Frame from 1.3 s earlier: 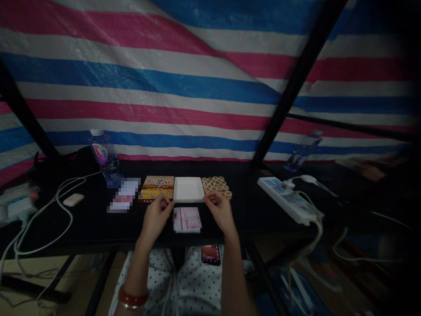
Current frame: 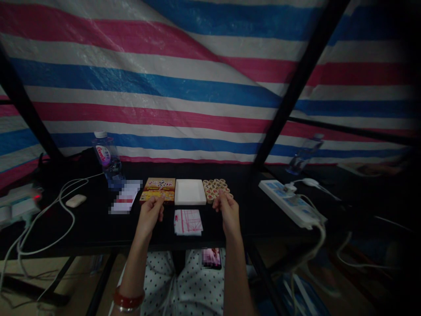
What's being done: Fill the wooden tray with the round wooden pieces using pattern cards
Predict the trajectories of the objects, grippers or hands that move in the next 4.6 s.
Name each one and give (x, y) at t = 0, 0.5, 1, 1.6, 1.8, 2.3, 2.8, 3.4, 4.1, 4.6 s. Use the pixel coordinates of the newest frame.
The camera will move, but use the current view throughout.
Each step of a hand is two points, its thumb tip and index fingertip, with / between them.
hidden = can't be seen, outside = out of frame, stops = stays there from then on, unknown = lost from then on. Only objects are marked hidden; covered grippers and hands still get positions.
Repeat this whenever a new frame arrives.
folded white sheet with red pattern: (189, 222) (189, 222) (189, 222) (189, 223) (186, 223) (181, 228) (183, 191) (191, 193) stops
left hand: (165, 195)/(160, 207) (165, 194)/(160, 214) (173, 200)/(170, 213) (192, 248)/(199, 215) (185, 247)/(196, 217) (180, 234)/(194, 230) (189, 183)/(190, 184) (196, 186)/(198, 179) (199, 202)/(194, 197) (200, 205)/(196, 193)

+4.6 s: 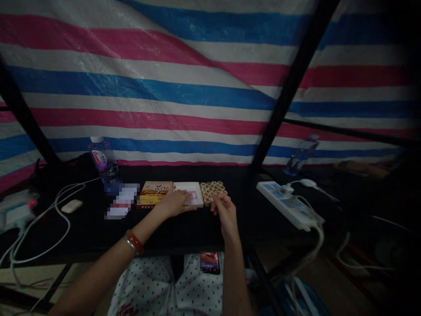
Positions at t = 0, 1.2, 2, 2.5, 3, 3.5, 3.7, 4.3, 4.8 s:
folded white sheet with red pattern: (189, 197) (178, 200) stops
round wooden chess piece: hidden (228, 200) (227, 199) (228, 200) (229, 202) (187, 185) stops
left hand: (197, 209)/(193, 196) (172, 209)/(170, 196) (172, 209)/(174, 198) (172, 209)/(173, 198) (172, 209)/(174, 198) (172, 209)/(174, 198) (173, 207)/(174, 198) (177, 191)/(176, 191) (176, 191)/(176, 191)
right hand: (213, 194)/(216, 203) (227, 204)/(231, 194) (227, 204)/(229, 195) (227, 204)/(226, 196) (228, 203)/(231, 199) (188, 187)/(187, 180) (183, 187)/(181, 183) (186, 189)/(184, 184) (187, 189)/(184, 185)

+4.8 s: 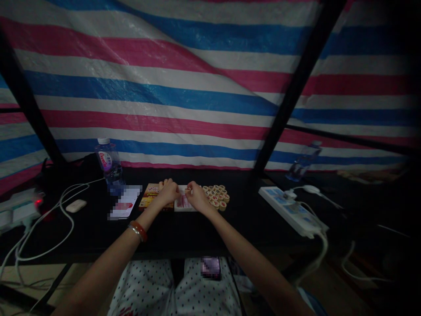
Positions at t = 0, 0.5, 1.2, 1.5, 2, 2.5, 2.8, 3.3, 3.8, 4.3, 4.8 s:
round wooden chess piece: (187, 190) (187, 191) (188, 190) (188, 191) (187, 190) (187, 191) (187, 191) (185, 193) (183, 193) (180, 192) (178, 187)
left hand: (178, 193)/(178, 194) (181, 192)/(179, 193) (179, 194)/(180, 194) (182, 194)/(180, 194) (182, 195)/(181, 195) (178, 193)/(178, 194) (179, 193)/(179, 194) (179, 193)/(179, 194) (188, 214)/(188, 209) (185, 213)/(187, 209) (185, 213)/(187, 208)
right hand: (189, 192)/(187, 188) (189, 192)/(187, 188) (189, 192)/(187, 188) (189, 192)/(187, 188) (189, 192)/(187, 188) (189, 192)/(187, 188) (188, 193)/(186, 189) (185, 195)/(184, 193) (184, 198)/(184, 194) (180, 195)/(182, 191) (179, 189)/(179, 187)

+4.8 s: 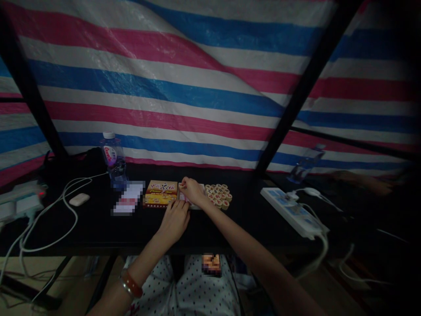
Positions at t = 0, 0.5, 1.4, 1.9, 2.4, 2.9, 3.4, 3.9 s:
round wooden chess piece: hidden (228, 203) (201, 184) (191, 188) stops
right hand: (182, 187)/(182, 185) (228, 204)/(227, 198) (201, 186)/(200, 181) (191, 192)/(191, 186) (191, 185)/(191, 183) (189, 187)/(190, 187) (222, 204)/(221, 197) (218, 207)/(220, 203)

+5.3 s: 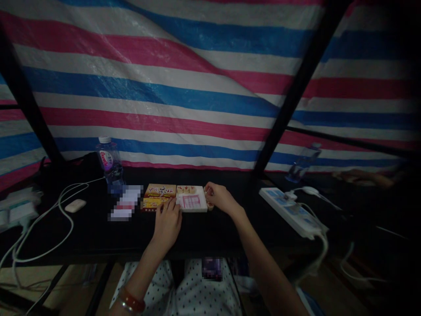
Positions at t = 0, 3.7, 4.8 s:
round wooden chess piece: (208, 191) (199, 189) (199, 189)
round wooden chess piece: hidden (229, 199) (182, 195)
left hand: (179, 211)/(182, 207) (211, 294)/(207, 295) (181, 220)/(180, 204)
right hand: (207, 196)/(205, 194) (229, 203)/(228, 197) (184, 199)/(186, 195)

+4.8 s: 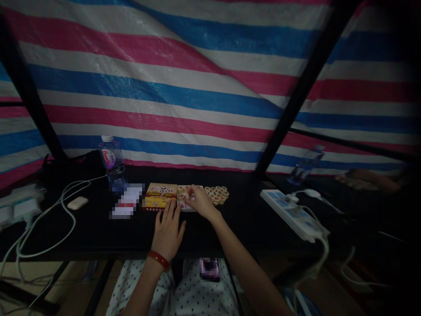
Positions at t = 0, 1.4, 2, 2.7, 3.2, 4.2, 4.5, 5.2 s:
round wooden chess piece: hidden hidden hidden (221, 198) (194, 191) (188, 194) stops
right hand: (185, 199)/(187, 195) (182, 196)/(181, 197) (204, 193)/(201, 190) (223, 203)/(222, 200) (194, 193)/(195, 189) (192, 196)/(190, 194) (220, 201)/(219, 192) (218, 200)/(219, 199)

